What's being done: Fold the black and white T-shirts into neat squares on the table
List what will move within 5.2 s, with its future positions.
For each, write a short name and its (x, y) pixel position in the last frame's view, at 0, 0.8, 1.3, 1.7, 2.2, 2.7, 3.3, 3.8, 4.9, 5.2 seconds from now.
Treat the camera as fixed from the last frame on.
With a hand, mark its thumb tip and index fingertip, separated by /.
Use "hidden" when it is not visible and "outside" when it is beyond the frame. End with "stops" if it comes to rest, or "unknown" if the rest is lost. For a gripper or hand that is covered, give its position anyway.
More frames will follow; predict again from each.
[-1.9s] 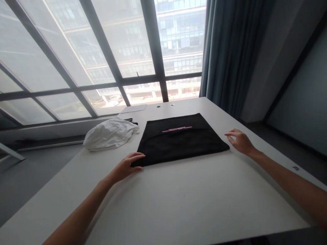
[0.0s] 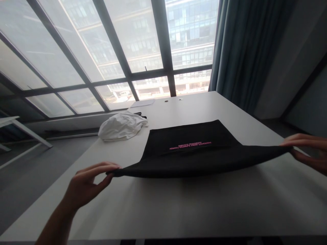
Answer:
black T-shirt: (192, 152) (186, 131) (185, 129) (186, 130) stops
left hand: (112, 176)/(118, 168) (151, 131)/(151, 132) (151, 128)/(151, 130) (150, 127)/(151, 127) (187, 132)/(185, 126) (186, 132)/(184, 126) (186, 131)/(184, 126) (191, 136)/(190, 130) (195, 139)/(194, 131) (195, 139)/(194, 132)

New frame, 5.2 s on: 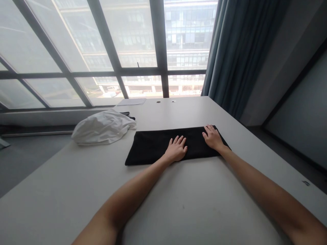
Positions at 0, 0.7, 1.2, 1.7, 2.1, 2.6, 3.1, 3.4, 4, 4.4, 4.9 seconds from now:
left hand: (187, 147)/(186, 139) (172, 136)/(171, 131) (148, 131)/(148, 129) (144, 125)/(143, 123) (154, 131)/(153, 128) (136, 126)/(139, 120) (166, 128)/(167, 124) (179, 138)/(177, 131) (187, 135)/(184, 130) stops

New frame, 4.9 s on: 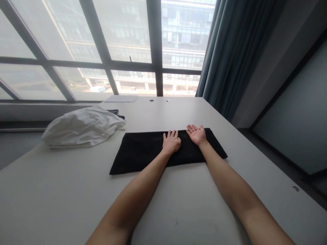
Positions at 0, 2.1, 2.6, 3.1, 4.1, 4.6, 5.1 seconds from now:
black T-shirt: (170, 150) (170, 150) (170, 149) (170, 149) (164, 148) stops
left hand: (179, 138)/(178, 132) (181, 137)/(178, 132) (181, 137)/(178, 132) (181, 136)/(180, 131) (187, 131)/(188, 129) (185, 128)/(187, 130) (181, 127)/(178, 120)
right hand: (201, 125)/(193, 123) (210, 135)/(213, 135) (210, 136)/(212, 136) (210, 134)/(209, 133) (194, 125)/(192, 123) (185, 127)/(183, 123) (196, 119)/(187, 118)

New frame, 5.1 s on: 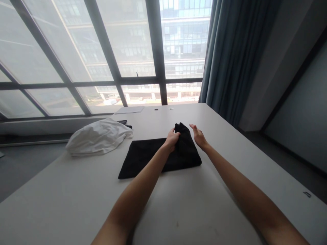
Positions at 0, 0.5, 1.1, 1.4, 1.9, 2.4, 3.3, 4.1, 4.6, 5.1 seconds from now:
black T-shirt: (166, 153) (163, 150) (150, 151) (149, 154) (149, 157) stops
left hand: (182, 133)/(179, 127) (163, 129)/(163, 124) (140, 134)/(141, 134) (134, 142)/(134, 139) (135, 149)/(136, 144) (130, 146)/(130, 140) (151, 154)/(151, 146) unknown
right hand: (194, 125)/(188, 124) (187, 132)/(182, 131) (169, 167)/(166, 145) (174, 166)/(162, 151) (174, 170)/(158, 162) (171, 170)/(158, 162) (171, 163)/(165, 152) (171, 162)/(162, 152) (174, 169)/(161, 162) (163, 141)/(164, 135)

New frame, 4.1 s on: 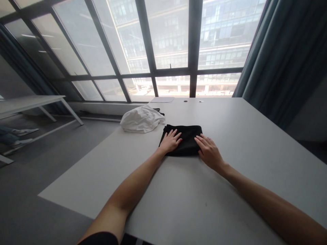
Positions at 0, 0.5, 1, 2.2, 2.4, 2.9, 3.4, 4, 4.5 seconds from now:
right hand: (201, 150)/(193, 139) (203, 157)/(191, 147) (193, 129)/(194, 125) (195, 137)/(195, 131) (206, 132)/(205, 127) (204, 134)/(203, 131) stops

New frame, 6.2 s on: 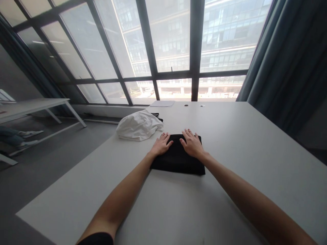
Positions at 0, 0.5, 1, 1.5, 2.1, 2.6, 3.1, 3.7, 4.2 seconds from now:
black T-shirt: (179, 154) (179, 154) (179, 154) (180, 154) (178, 151) (206, 147) (253, 135) stops
left hand: (173, 142)/(171, 135) (172, 142)/(170, 135) (172, 142)/(170, 135) (164, 145)/(159, 146) (165, 145)/(160, 144) (191, 138)/(184, 133) (231, 127)/(225, 123) (241, 125)/(240, 120) (241, 140)/(235, 131)
right hand: (182, 140)/(183, 133) (175, 142)/(175, 135) (183, 150)/(180, 144) (200, 145)/(200, 146) (195, 148)/(196, 146) (222, 141)/(225, 139) (267, 130)/(270, 129) (269, 130)/(269, 128) (276, 135)/(280, 135)

